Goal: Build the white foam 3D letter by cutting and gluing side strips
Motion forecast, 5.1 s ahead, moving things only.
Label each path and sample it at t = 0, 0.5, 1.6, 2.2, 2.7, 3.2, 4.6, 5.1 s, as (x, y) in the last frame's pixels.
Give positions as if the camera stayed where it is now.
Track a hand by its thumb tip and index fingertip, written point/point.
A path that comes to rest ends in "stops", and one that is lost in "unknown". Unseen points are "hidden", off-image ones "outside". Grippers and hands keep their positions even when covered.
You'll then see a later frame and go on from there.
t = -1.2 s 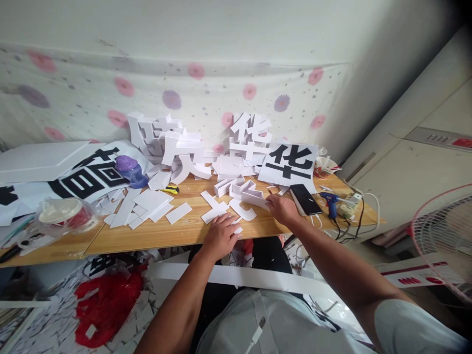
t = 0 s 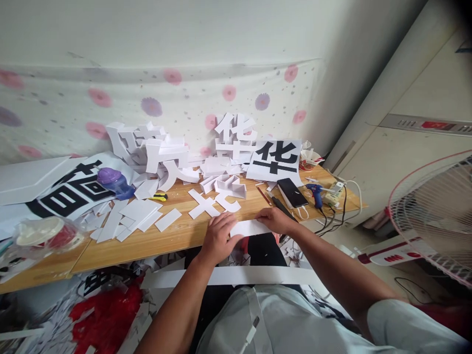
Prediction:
black-handled knife: (282, 207) (275, 201) (266, 223) (263, 224) (262, 224) (261, 225) (264, 228) (265, 230)
white foam side strip: (249, 228) (257, 222) (261, 217) stops
left hand: (238, 232)/(239, 221) (247, 235)/(250, 230) (253, 227)/(258, 226) (253, 228)/(257, 225) (255, 227)/(256, 229) stops
right hand: (259, 219)/(255, 222) (279, 205)/(277, 203) (273, 232)/(267, 218) (270, 233)/(264, 220) (270, 233)/(263, 220) (271, 235)/(264, 221) (275, 241)/(267, 224) (277, 244)/(269, 228)

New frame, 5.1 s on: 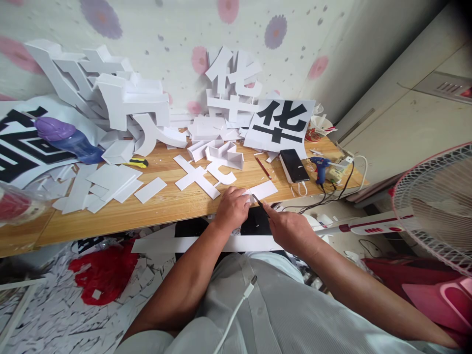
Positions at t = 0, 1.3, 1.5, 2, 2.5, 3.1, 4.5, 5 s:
right hand: (272, 220)/(265, 203) (280, 225)/(271, 207) (273, 212)/(266, 197) (266, 208)/(259, 192) (267, 211)/(261, 196) (271, 210)/(266, 194) (271, 217)/(263, 198) (281, 228)/(269, 208)

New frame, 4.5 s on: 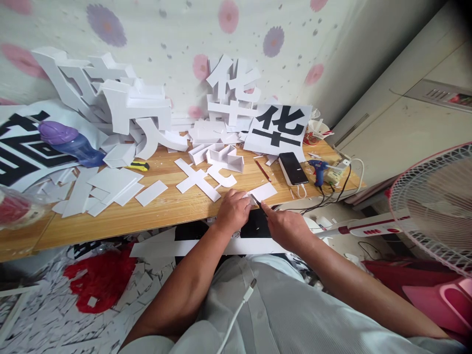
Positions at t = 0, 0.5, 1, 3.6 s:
black-handled knife: (260, 206) (269, 213) (281, 188) (282, 191)
white foam side strip: (254, 196) (256, 195) (246, 200) (198, 279)
white rectangular foam offcut: hidden hidden (264, 191) (140, 220)
left hand: (250, 204)/(251, 207) (250, 204)/(250, 207) (248, 204)/(251, 195) (185, 291)/(205, 270)
right hand: (271, 219)/(263, 201) (282, 230)/(270, 210) (286, 195)/(280, 183) (146, 214)/(139, 209)

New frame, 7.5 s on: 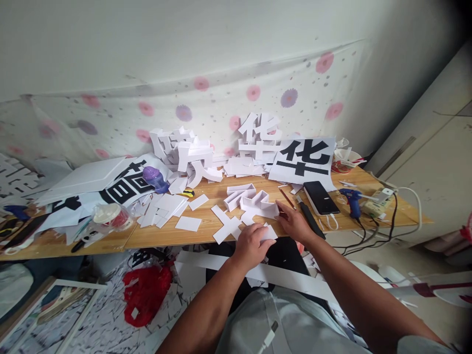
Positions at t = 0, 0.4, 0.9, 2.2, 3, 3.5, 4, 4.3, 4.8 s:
white foam side strip: (268, 233) (263, 228) (261, 223) (251, 219) (266, 213) (268, 210) (263, 209) (262, 211) (268, 223)
flat white hook-shaped foam piece: (249, 217) (249, 217) (264, 230) stops
left hand: (272, 240)/(271, 230) (266, 234)/(266, 224) (262, 228)/(263, 217) (254, 226)/(250, 208) (259, 214)/(267, 207) (258, 208)/(267, 205) (260, 210)/(258, 207) (261, 213)/(257, 210) (265, 224)/(262, 221)
right hand: (276, 216)/(273, 202) (276, 215)/(274, 202) (277, 214)/(274, 204) (279, 212)/(277, 204) (280, 213)/(275, 203) (280, 213)/(277, 200) (284, 211)/(282, 201) (272, 216)/(270, 210) (272, 214)/(270, 210)

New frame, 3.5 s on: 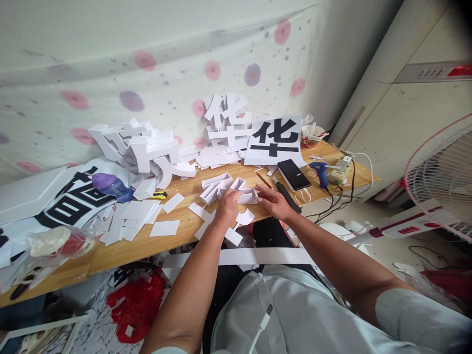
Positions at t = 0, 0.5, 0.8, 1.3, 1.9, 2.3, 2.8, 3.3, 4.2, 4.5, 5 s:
white foam side strip: (246, 198) (241, 198) (239, 201) (245, 212) (247, 218) (252, 227) (251, 227) (254, 232) (254, 216) stops
left hand: (236, 198)/(245, 193) (238, 200)/(235, 197) (237, 203)/(234, 200) (243, 214)/(240, 210) (245, 221)/(241, 218) (248, 220)/(248, 219) (249, 220)/(248, 221) (236, 215)/(240, 217) (240, 213)/(241, 208) (250, 223)/(243, 206) (250, 228)/(243, 206)
right hand: (257, 199)/(254, 186) (261, 196)/(258, 186) (250, 203)/(247, 197) (248, 202)/(246, 198) (255, 204)/(254, 205) (255, 208)/(261, 221) (255, 224)/(258, 227) (257, 223)/(257, 232) (259, 211)/(262, 216) (259, 213)/(257, 212) (260, 215)/(257, 213)

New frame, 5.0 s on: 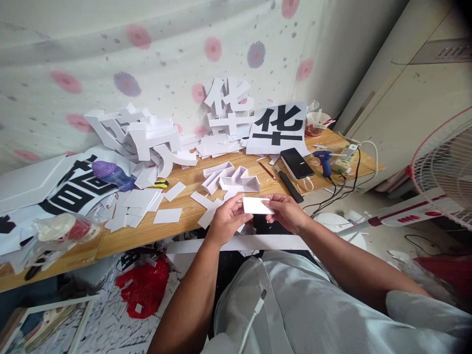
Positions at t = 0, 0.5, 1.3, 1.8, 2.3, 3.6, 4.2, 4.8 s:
white foam side strip: (258, 206) (249, 190) stops
left hand: (252, 214)/(245, 194) (238, 194)/(238, 197) (234, 186)/(238, 182) stops
right hand: (263, 202)/(259, 201) (262, 191)/(263, 188) (262, 193)/(260, 176) (258, 192)/(255, 179) (258, 185)/(254, 180) (254, 187)/(254, 190) stops

